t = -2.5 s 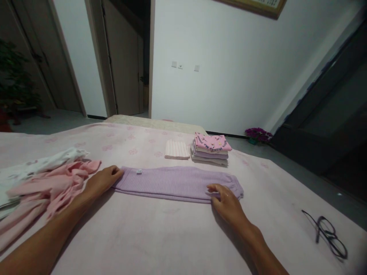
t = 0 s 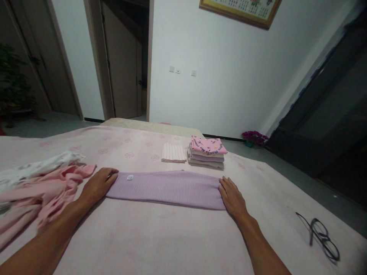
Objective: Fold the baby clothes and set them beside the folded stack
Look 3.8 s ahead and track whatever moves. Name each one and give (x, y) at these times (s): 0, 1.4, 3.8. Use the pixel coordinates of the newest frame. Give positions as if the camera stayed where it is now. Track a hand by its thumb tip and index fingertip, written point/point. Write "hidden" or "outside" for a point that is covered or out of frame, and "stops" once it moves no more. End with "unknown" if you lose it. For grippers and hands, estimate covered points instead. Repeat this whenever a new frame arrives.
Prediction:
left hand: (117, 174)/(117, 172) (140, 187)/(143, 175) (185, 171)/(184, 167)
right hand: (221, 187)/(220, 180) (219, 189)/(219, 180) (195, 221)/(187, 217)

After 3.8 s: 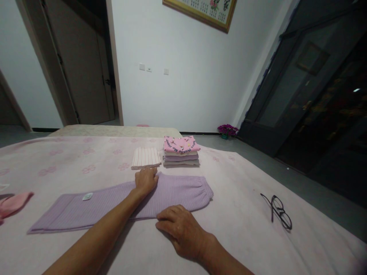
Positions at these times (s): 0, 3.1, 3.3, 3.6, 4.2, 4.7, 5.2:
lilac ribbed baby pants: (135, 201) (140, 199) (143, 198) (164, 195) (161, 191) (169, 193) (176, 194)
right hand: (166, 232)/(156, 230) (176, 213)/(176, 195) (164, 218)/(160, 205) (125, 231)/(122, 225) (164, 182)/(163, 188) (189, 174)/(188, 176) (203, 183)/(203, 183)

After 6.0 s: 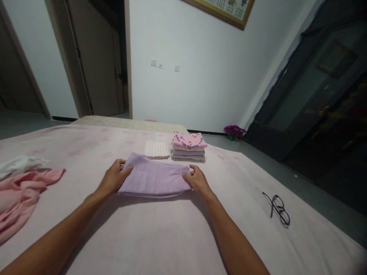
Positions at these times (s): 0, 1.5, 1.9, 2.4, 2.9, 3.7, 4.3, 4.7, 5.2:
lilac ribbed baby pants: (155, 178) (135, 181) stops
left hand: (132, 166)/(128, 164) (110, 196)/(120, 189) (111, 196)/(121, 189) (110, 193)/(120, 186) (115, 197)/(121, 186) (114, 194)/(121, 185) (115, 194)/(121, 185) (115, 193)/(120, 187) (121, 195)/(128, 189)
right hand: (180, 173)/(186, 164) (168, 190)/(158, 182) (159, 189)/(155, 184) (162, 187)/(155, 183) (163, 194)/(154, 186) (164, 194)/(154, 185) (160, 192)/(155, 185) (160, 192)/(154, 185) (156, 193)/(152, 185)

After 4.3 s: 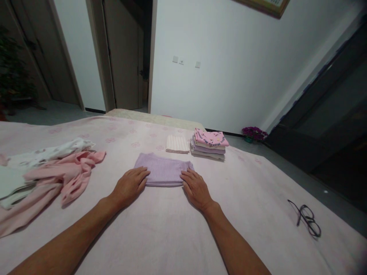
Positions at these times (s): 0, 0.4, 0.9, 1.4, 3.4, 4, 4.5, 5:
lilac ribbed baby pants: (164, 170) (164, 170) (163, 170) (161, 167) (181, 168) (178, 169) (175, 170) (176, 147)
left hand: (147, 179)/(150, 173) (147, 178)/(150, 174) (153, 180)/(157, 177) (173, 169)/(177, 167) (180, 159)/(182, 155) (188, 170)/(187, 161) (141, 161)/(141, 155) (143, 162)/(146, 157)
right hand: (185, 183)/(180, 177) (185, 184)/(179, 176) (181, 184)/(177, 176) (173, 185)/(170, 174) unknown

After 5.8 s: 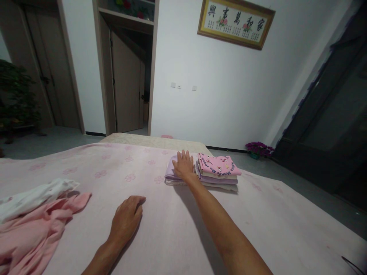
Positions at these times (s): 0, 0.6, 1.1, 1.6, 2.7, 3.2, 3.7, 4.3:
salmon pink baby garment: (45, 224) (45, 224) (45, 224) (45, 224) (45, 224) (48, 223) (88, 200) (147, 231)
left hand: (139, 206)/(145, 201) (139, 207)/(145, 203) (139, 207)/(145, 204) (139, 206)/(145, 204) (131, 233)/(137, 216) (39, 242)/(45, 229) (74, 203)/(80, 194) (116, 234)/(123, 221)
right hand: (175, 162)/(179, 153) (174, 172)/(176, 164) (171, 180)/(171, 169) (175, 180)/(173, 169) (179, 241)/(179, 220) (179, 240)/(179, 221) (181, 240)/(179, 222) (185, 236)/(183, 220)

